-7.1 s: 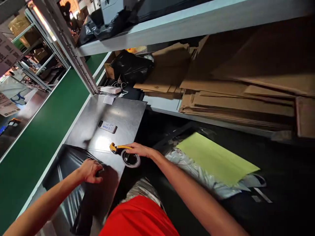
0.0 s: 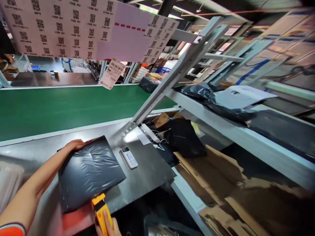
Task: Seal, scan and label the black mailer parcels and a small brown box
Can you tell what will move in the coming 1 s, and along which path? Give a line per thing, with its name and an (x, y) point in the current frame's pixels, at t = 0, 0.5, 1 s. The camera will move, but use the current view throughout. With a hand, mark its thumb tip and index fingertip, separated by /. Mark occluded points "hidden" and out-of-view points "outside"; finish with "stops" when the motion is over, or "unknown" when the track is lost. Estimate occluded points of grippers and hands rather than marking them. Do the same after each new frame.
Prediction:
black mailer parcel: (90, 172) (90, 161) (80, 135)
left hand: (91, 142)/(83, 151) (88, 132)/(83, 139) (77, 128)/(76, 123)

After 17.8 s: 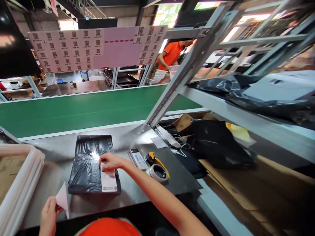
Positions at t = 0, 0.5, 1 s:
white shipping label: (109, 178) (107, 174) (106, 172)
label backing paper: (63, 199) (62, 196) (70, 184)
left hand: (60, 197)/(58, 201) (58, 191)/(59, 198) (66, 180)/(67, 186)
right hand: (103, 170)/(100, 166) (104, 187)/(97, 176) (99, 195)/(98, 173)

